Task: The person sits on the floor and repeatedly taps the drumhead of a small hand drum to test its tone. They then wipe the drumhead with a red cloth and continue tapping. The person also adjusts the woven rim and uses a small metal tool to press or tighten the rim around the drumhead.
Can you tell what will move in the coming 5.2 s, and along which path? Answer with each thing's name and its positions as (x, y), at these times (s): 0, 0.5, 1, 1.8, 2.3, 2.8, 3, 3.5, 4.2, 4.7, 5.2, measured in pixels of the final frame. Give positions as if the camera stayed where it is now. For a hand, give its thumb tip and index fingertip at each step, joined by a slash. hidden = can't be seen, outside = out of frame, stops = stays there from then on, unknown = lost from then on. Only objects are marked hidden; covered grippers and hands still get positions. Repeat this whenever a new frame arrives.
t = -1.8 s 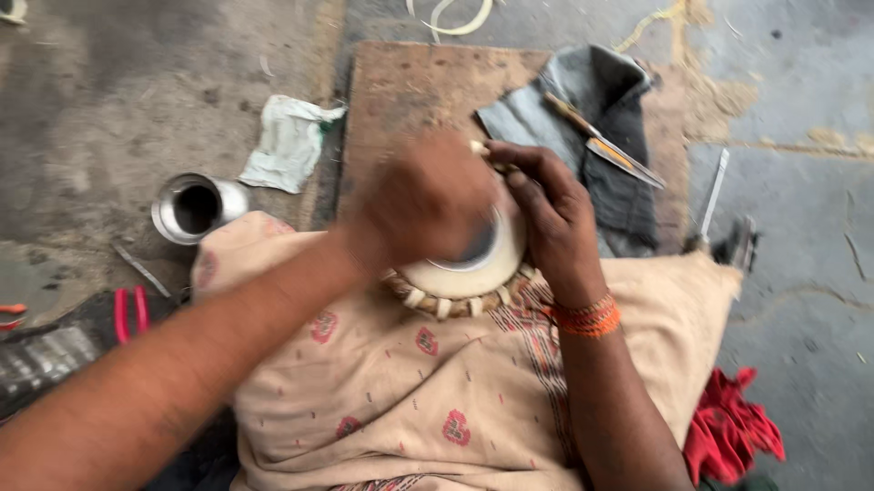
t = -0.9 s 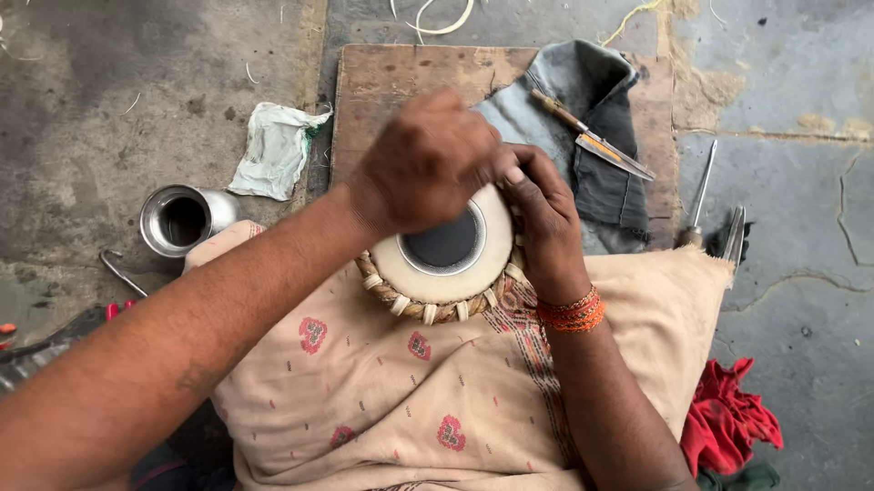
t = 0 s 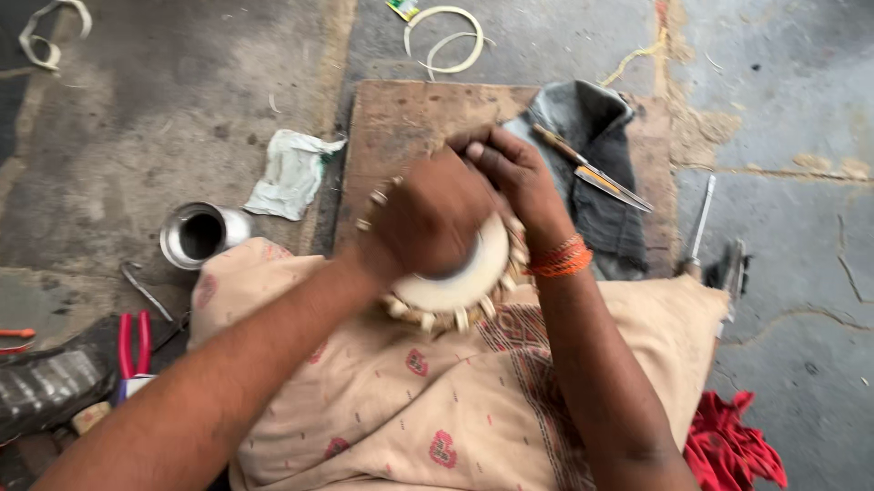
small hand drum with woven rim: (442, 250) (419, 239) (428, 240) (431, 238) (428, 239) (433, 237) (427, 240) (441, 249) (453, 231) (449, 228) (448, 247)
left hand: (451, 179)/(446, 187) (470, 183)/(448, 191) (465, 175)/(447, 182) (509, 194)/(481, 197) (468, 165)/(446, 166) (488, 197)/(453, 201) (484, 203)/(449, 210) (481, 192)/(455, 202) (500, 219)/(469, 228) (476, 189)/(447, 192) (480, 241)/(453, 245)
right hand: (466, 159)/(452, 151) (480, 183)/(467, 162) (483, 182)/(468, 163) (491, 180)/(473, 168) (489, 177)/(471, 163) (495, 180)/(470, 166) (488, 181)/(467, 167) (502, 192)/(485, 181) (495, 160)/(470, 151) (480, 136)/(457, 127) (494, 199)/(485, 168)

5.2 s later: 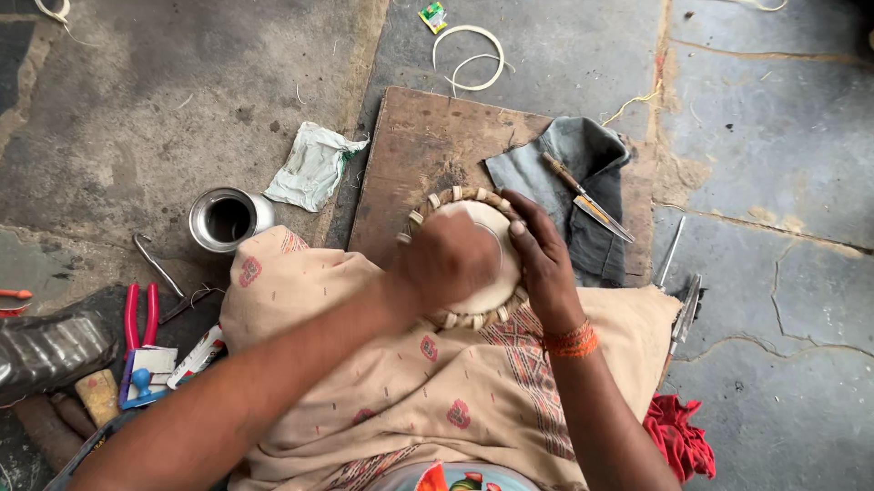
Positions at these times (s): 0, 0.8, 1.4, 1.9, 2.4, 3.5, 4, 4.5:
left hand: (500, 258)/(476, 259) (507, 277)/(482, 274) (511, 288)/(491, 277) (495, 215)/(474, 206) (516, 288)/(503, 265) (519, 203)/(501, 172) (557, 274)/(554, 233) (464, 248)/(432, 183)
right hand: (514, 222)/(506, 192) (516, 231)/(504, 206) (513, 223)/(501, 199) (505, 191)/(484, 179) (509, 197)/(490, 184) (509, 196)/(492, 183) (504, 192)/(487, 180) (474, 242)/(490, 214)

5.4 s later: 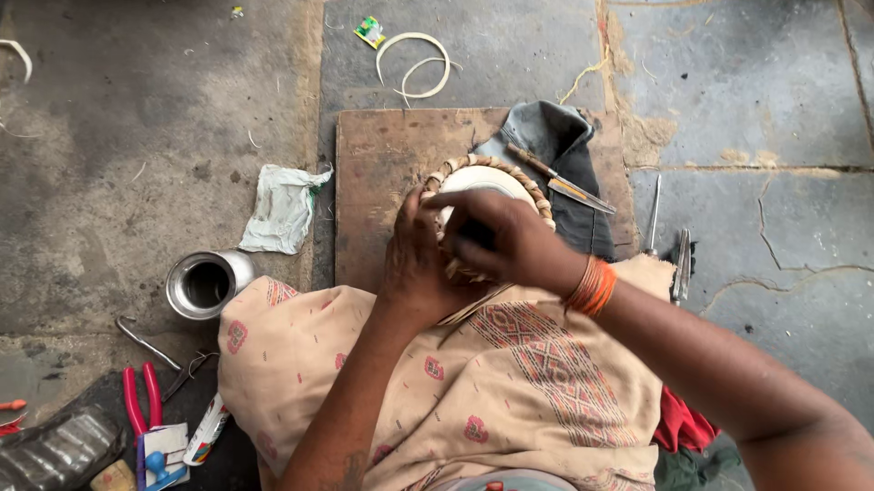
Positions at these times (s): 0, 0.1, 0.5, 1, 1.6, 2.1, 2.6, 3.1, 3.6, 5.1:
small hand drum with woven rim: (483, 221) (479, 224) (483, 226) (477, 224) (478, 226) (478, 232) (486, 249) (480, 264) (487, 257) (451, 268)
smooth black stone: (474, 236) (490, 202) (521, 167) (479, 233) (475, 242) hidden hidden hidden hidden hidden
left hand: (490, 288)/(428, 198) (488, 291)/(425, 195) (481, 292)/(424, 192) (480, 289)/(423, 191) (476, 291)/(419, 195) (471, 297)/(416, 201) (488, 313)/(419, 233) (484, 329)/(415, 246) (503, 322)/(433, 237) (450, 350)/(362, 284)
right hand: (467, 221)/(455, 193) (468, 202)/(467, 177) (487, 183)/(482, 161) (477, 209)/(465, 182) (481, 209)/(463, 180) (482, 185)/(466, 154) (462, 244)/(445, 214) (465, 225)/(460, 213) (468, 235)/(456, 220) (415, 250)/(407, 229)

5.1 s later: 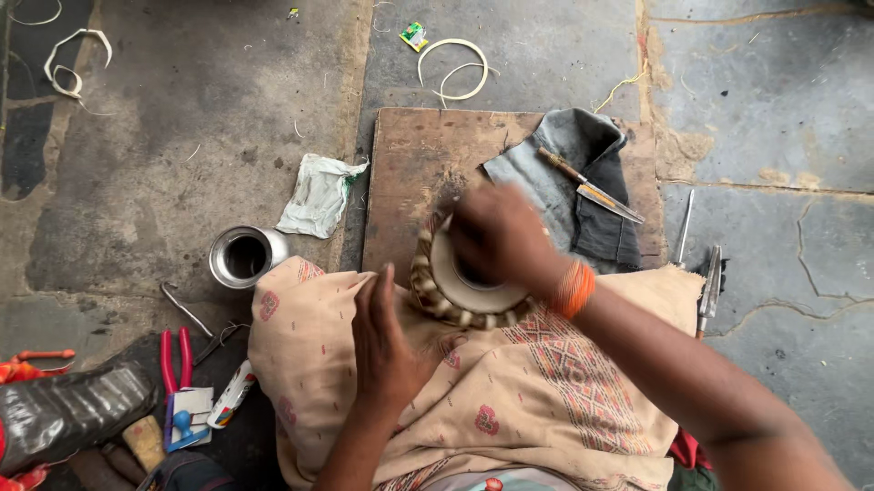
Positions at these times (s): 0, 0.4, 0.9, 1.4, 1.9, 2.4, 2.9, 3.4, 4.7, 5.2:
small hand drum with woven rim: (481, 259) (502, 248) (504, 252) (505, 250) (503, 256) (505, 252) (513, 249) (509, 250) (508, 250) (514, 245)
smooth black stone: hidden (501, 247) hidden hidden hidden hidden hidden (530, 189) hidden hidden
left hand: (472, 341)/(394, 268) (509, 318)/(442, 226) (508, 323)/(446, 226) (511, 319)/(449, 229) (507, 318)/(444, 235) (509, 317)/(448, 232) (519, 310)/(453, 227) (514, 315)/(447, 225) (526, 308)/(464, 220) (528, 314)/(465, 223)
right hand: (447, 239)/(442, 218) (494, 240)/(483, 220) (509, 251)/(496, 230) (489, 264)/(498, 247) (487, 266)/(487, 251) (502, 235)/(508, 225) (486, 265)/(481, 255) (500, 221)/(493, 198) (503, 207)/(476, 182) (494, 198)/(477, 177)

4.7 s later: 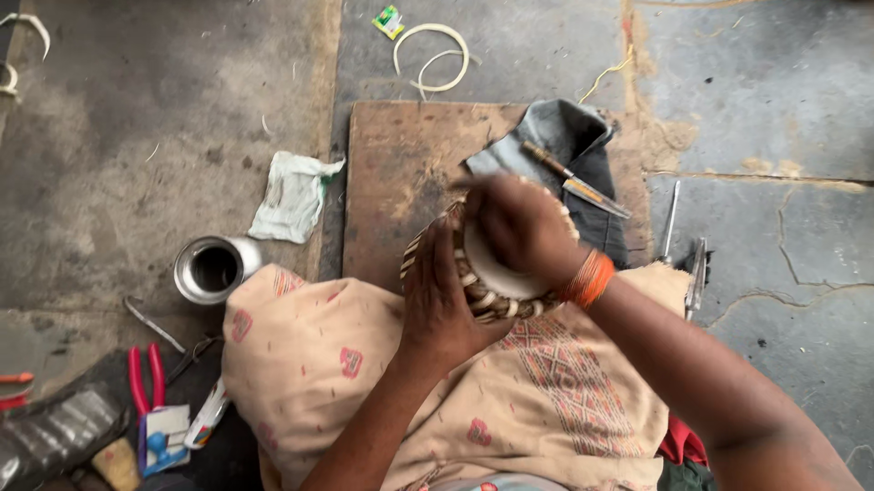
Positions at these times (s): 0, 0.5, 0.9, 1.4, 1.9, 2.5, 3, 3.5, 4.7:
smooth black stone: hidden hidden hidden hidden hidden (554, 185) (526, 248) (554, 206) hidden
left hand: (514, 309)/(447, 222) (516, 315)/(448, 224) (519, 307)/(454, 225) (525, 311)/(455, 220) (525, 308)/(462, 221) (524, 310)/(453, 220) (518, 308)/(449, 218) (519, 314)/(453, 216) (540, 302)/(481, 212)
right hand: (487, 207)/(459, 181) (478, 198)/(460, 175) (483, 216)/(460, 195) (508, 187)/(488, 166) (492, 197)/(476, 173) (538, 184)/(528, 172) (519, 237)/(511, 221) (539, 195)/(527, 179) (515, 196)/(498, 176)

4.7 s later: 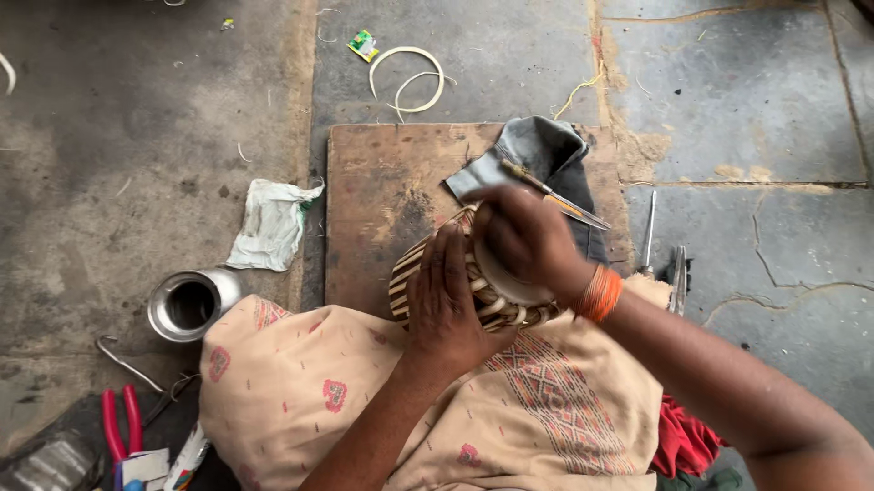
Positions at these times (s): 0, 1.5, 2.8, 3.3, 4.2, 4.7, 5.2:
small hand drum with woven rim: (485, 267) (478, 275) (481, 274) (437, 301) (437, 301) (437, 301) (472, 259)
smooth black stone: hidden hidden hidden (485, 255) (526, 245) (476, 266) (475, 271)
left hand: (523, 320)/(459, 236) (512, 322)/(447, 237) (495, 331)/(419, 257) (485, 413)/(419, 303) (431, 386)/(380, 314) (451, 371)/(394, 290) (485, 322)/(421, 229)
right hand: (492, 217)/(474, 198) (495, 207)/(483, 207) (464, 278)/(466, 263) (469, 239)/(464, 234) (562, 192)/(534, 200) (459, 262)/(455, 248) (463, 254)/(455, 235)

